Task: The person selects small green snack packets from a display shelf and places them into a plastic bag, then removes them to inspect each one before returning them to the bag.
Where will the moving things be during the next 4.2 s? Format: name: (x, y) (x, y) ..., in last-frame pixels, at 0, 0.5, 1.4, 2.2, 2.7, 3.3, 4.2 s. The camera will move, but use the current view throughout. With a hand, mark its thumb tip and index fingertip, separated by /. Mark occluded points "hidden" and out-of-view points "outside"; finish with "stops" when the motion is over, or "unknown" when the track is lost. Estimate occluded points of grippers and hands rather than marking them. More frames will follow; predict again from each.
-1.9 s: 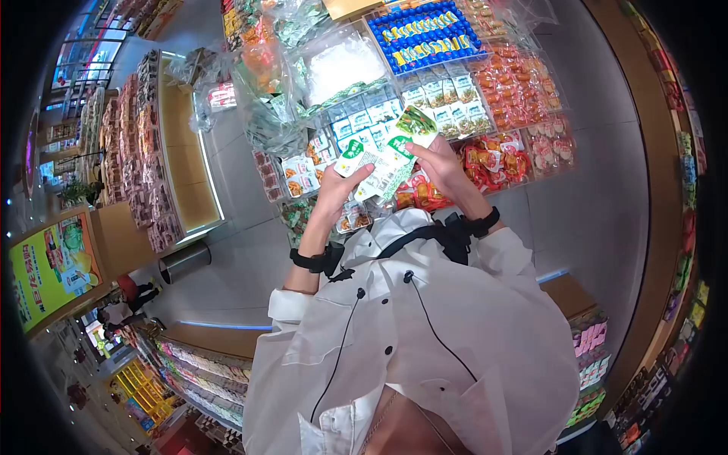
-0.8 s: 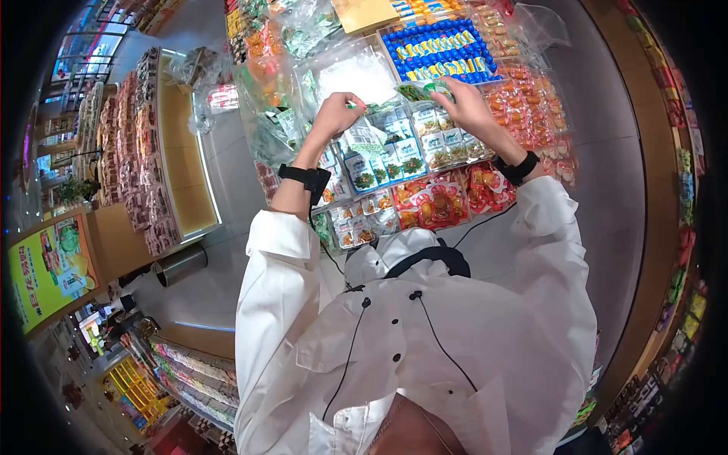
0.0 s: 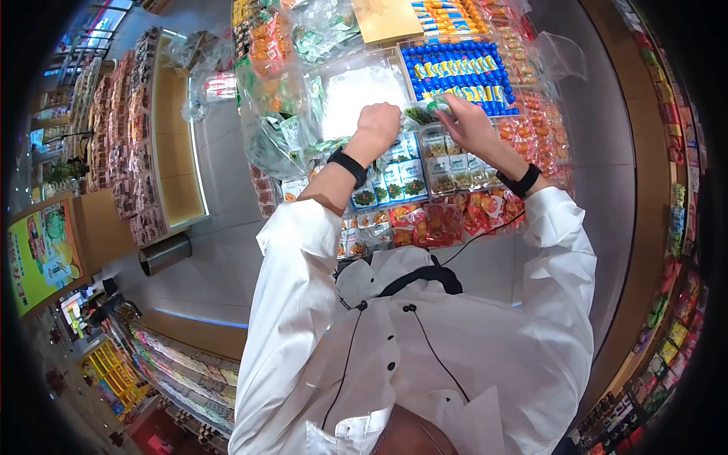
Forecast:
bunch of green and white snack packets: hidden hidden hidden hidden hidden (355, 158) (336, 291)
left hand: (388, 122)/(388, 124) (390, 122)/(387, 126) (386, 123)/(383, 127) (378, 126)/(378, 126) (376, 126)/(375, 126) (373, 132)/(373, 127) (334, 267)/(328, 256)
right hand: (439, 112)/(441, 100) (442, 121)/(438, 108) (425, 125)/(417, 118) (408, 122)/(406, 120) (400, 124)/(401, 122) (408, 123)/(397, 121) (358, 135)/(357, 123)

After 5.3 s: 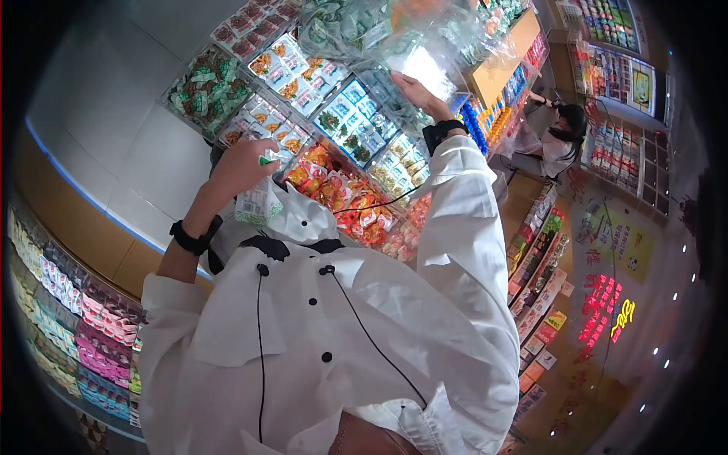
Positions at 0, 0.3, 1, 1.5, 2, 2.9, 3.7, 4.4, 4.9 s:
bunch of green and white snack packets: (258, 198) (258, 203) (270, 210) (274, 205) (323, 174) (312, 175) (306, 173) stops
single green and white snack packet: hidden hidden hidden hidden (443, 151) (423, 124) (415, 109) (421, 115) (410, 110)
left hand: (277, 165)/(275, 151) (272, 171)/(272, 155) (288, 181)/(283, 166) (292, 175)/(286, 163) (342, 146)/(342, 135) (325, 156)/(302, 153) (315, 154)/(297, 150) (314, 155)/(301, 149) (313, 155)/(305, 147)
right hand: (392, 73)/(390, 73) (398, 71)/(392, 77) (431, 124)/(429, 110) (431, 125)/(432, 106) (468, 148)/(467, 140) (428, 119)/(427, 116) (418, 103)/(415, 102) (425, 116)/(424, 109) (418, 111)/(417, 107)

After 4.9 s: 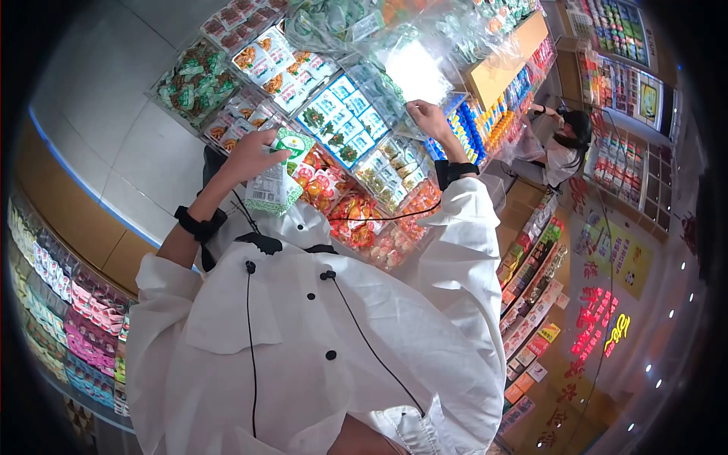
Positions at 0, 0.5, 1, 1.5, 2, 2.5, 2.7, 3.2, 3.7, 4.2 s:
single green and white snack packet: (400, 108) (391, 91) (409, 87) (448, 89) (463, 93) (414, 88) (402, 83) (391, 86) (396, 87) (401, 102)
left hand: (286, 154)/(280, 145) (282, 151)/(265, 148) (277, 148)/(254, 146) (280, 150)/(265, 146) (292, 145)/(292, 134) (310, 148)/(287, 147) (298, 154)/(293, 147) (289, 155)/(289, 143) stops
right hand: (409, 110)/(408, 106) (395, 90)/(397, 86) (431, 96)/(431, 93) (465, 103)/(461, 101) (480, 105)/(473, 102) (430, 98)/(428, 95) (413, 90)/(411, 88) (395, 92)/(395, 86) (403, 87)/(402, 83) (408, 105)/(409, 100)

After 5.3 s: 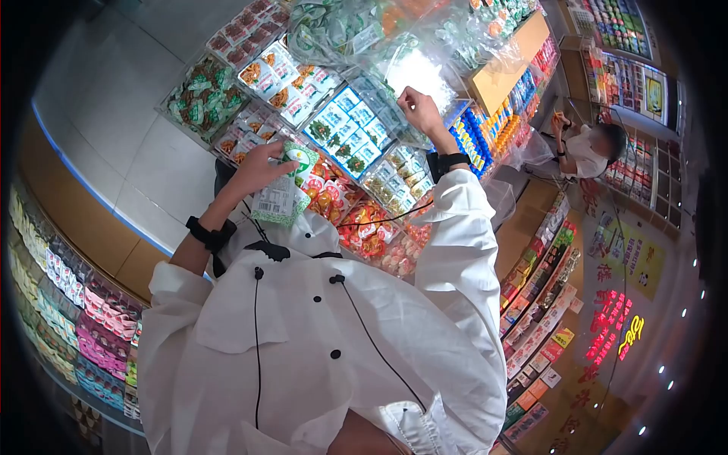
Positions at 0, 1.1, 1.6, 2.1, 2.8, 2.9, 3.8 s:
bunch of green and white snack packets: (283, 189) (277, 184) (279, 187) (252, 186) (246, 198) (240, 197) (105, 115)
single green and white snack packet: (395, 105) (438, 101) (474, 99) (407, 32) (366, 31) stops
left hand: (296, 166)/(293, 153) (290, 161)/(287, 153) (294, 162)/(289, 151) (264, 162)/(261, 151) (264, 176)/(262, 175) (262, 176)/(260, 173) (117, 93)/(128, 94)
right hand: (400, 101)/(402, 102) (463, 116)/(464, 112) (503, 120)/(497, 119) (440, 45)/(434, 41) (305, 192)/(296, 179) (296, 196)/(287, 183) (195, 173)/(193, 166)

